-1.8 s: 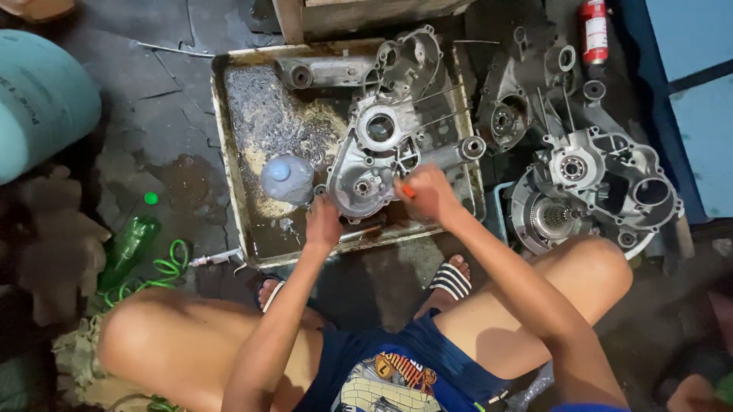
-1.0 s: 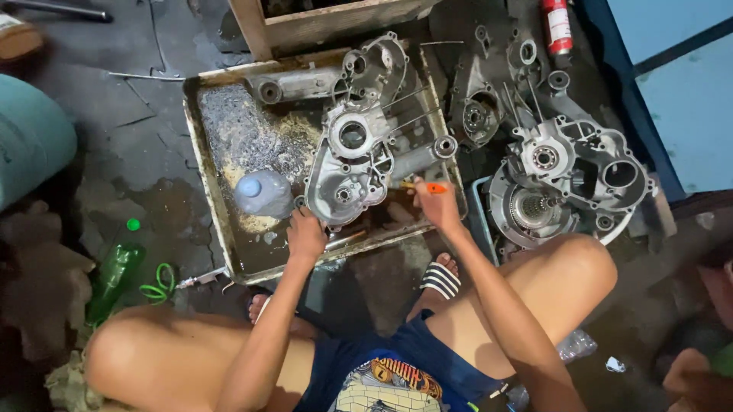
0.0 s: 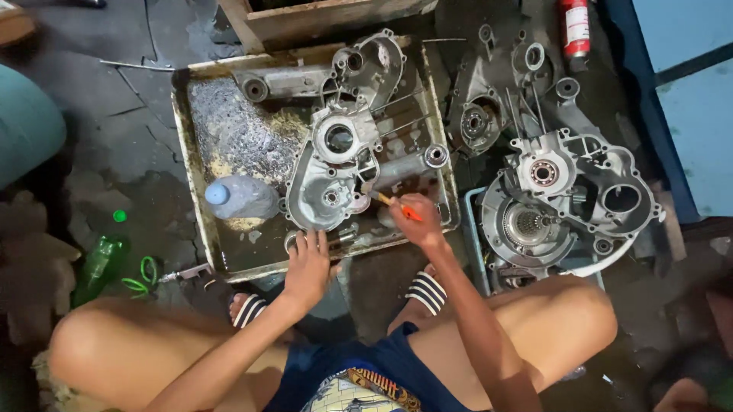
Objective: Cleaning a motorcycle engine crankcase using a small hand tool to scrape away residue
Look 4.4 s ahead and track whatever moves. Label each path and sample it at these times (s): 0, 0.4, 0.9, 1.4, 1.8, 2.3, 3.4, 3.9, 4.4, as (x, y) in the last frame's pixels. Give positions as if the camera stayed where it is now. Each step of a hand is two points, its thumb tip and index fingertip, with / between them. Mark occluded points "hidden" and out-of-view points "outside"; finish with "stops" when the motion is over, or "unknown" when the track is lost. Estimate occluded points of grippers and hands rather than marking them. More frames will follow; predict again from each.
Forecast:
orange-handled cleaning brush: (396, 206) (390, 196) (388, 181) (384, 169) (377, 170) (372, 168) (379, 130) (372, 136) (366, 145)
left hand: (340, 269)/(321, 233) (329, 236)/(330, 228) stops
right hand: (392, 201)/(399, 217) (382, 196)/(388, 205) (382, 180)/(386, 185) (376, 169)/(386, 188) (365, 180)/(382, 197) (362, 167)/(374, 189) (372, 132)/(381, 142) (361, 134)/(381, 154) (357, 144)/(375, 158)

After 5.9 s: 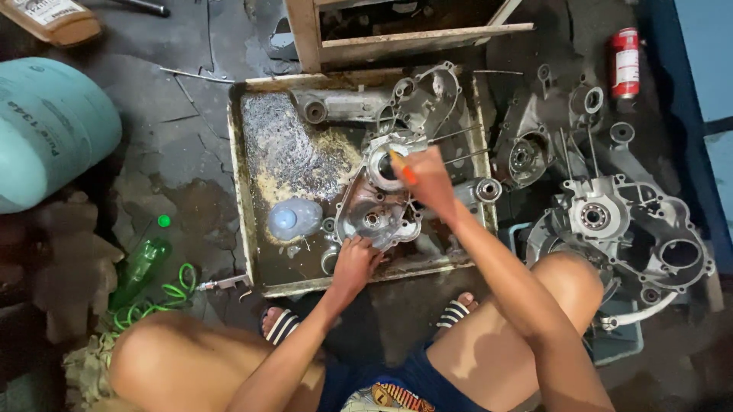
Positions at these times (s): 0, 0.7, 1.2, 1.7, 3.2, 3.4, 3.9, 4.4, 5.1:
orange-handled cleaning brush: (401, 166) (389, 183) (391, 177) (390, 171) (454, 153) (449, 160) (464, 156) (470, 159) (468, 179)
left hand: (382, 257)/(377, 258) (386, 257)/(350, 204) (389, 254)/(347, 201) (390, 253)/(349, 204) stops
right hand: (393, 170)/(403, 175) (383, 186)/(398, 192) (387, 182)/(392, 181) (386, 171)/(393, 170) (448, 147)/(455, 173) (440, 157)/(452, 176) (454, 152)/(461, 173) (464, 150)/(471, 180) (460, 182)/(468, 196)

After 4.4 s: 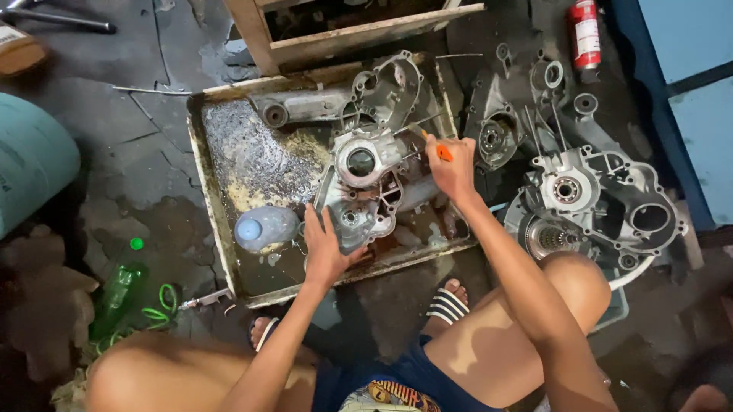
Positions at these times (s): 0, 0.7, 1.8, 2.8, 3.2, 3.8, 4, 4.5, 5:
orange-handled cleaning brush: (436, 147) (437, 167) (449, 186) (435, 182) (436, 187) (439, 206) (440, 211) (442, 229) (430, 236)
right hand: (429, 138)/(440, 167) (429, 170)/(439, 184) (439, 185)/(436, 203) (428, 176)/(424, 189) (427, 180)/(423, 204) (431, 209)/(441, 217) (436, 210)/(433, 198) (430, 221)/(427, 219) (419, 233)/(415, 227)

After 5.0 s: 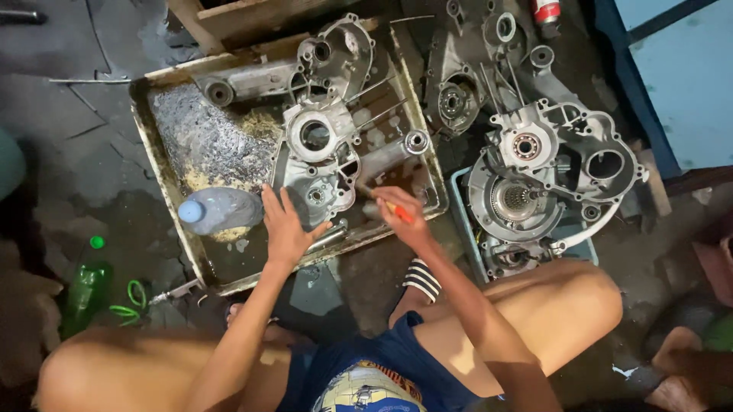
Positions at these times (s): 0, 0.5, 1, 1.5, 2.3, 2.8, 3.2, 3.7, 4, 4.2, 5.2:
orange-handled cleaning brush: (388, 205) (390, 211) (384, 232) (396, 203) (395, 197) (415, 221) (411, 203) (421, 198) (416, 198) (423, 193) (382, 224)
right hand: (377, 203)/(372, 197) (376, 205)/(374, 197) (384, 237)/(383, 237) (384, 200)/(383, 190) (382, 194)/(381, 187) (413, 220)/(415, 224) (398, 198)/(400, 183) (415, 186)/(408, 179) (408, 188)/(404, 179) (419, 182)/(413, 174) (375, 222)/(368, 206)

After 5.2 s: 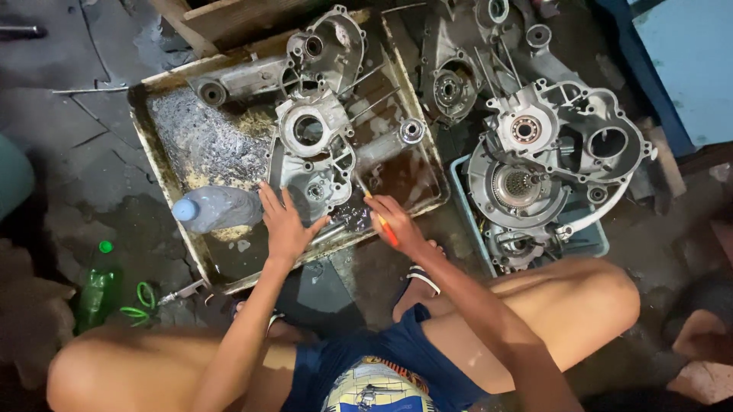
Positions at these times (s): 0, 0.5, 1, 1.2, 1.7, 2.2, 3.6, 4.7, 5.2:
orange-handled cleaning brush: (378, 215) (372, 221) (379, 213) (385, 210) (392, 197) (404, 175) (397, 172) (413, 182) (398, 211)
right hand: (371, 214)/(363, 198) (365, 217)/(360, 207) (380, 204)/(368, 197) (387, 203)/(378, 193) (393, 191)/(386, 184) (397, 163)/(389, 168) (386, 163)/(376, 165) (405, 177)/(392, 175) (388, 204)/(387, 217)

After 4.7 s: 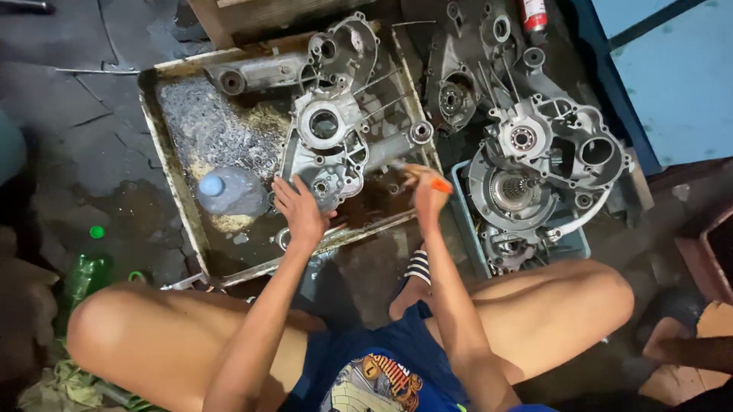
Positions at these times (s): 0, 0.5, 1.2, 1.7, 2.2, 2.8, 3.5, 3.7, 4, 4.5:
orange-handled cleaning brush: (424, 179) (400, 211) (416, 168) (419, 149) (407, 186) (389, 202) (400, 210) (423, 192) (418, 181) (421, 166)
right hand: (416, 173)/(404, 171) (391, 203)/(389, 217) (408, 155)/(402, 160) (411, 139)/(406, 146) (404, 176)/(396, 183) (389, 193)/(380, 190) (390, 208)/(390, 218) (425, 185)/(417, 181) (417, 167)/(408, 166) (416, 149)/(410, 159)

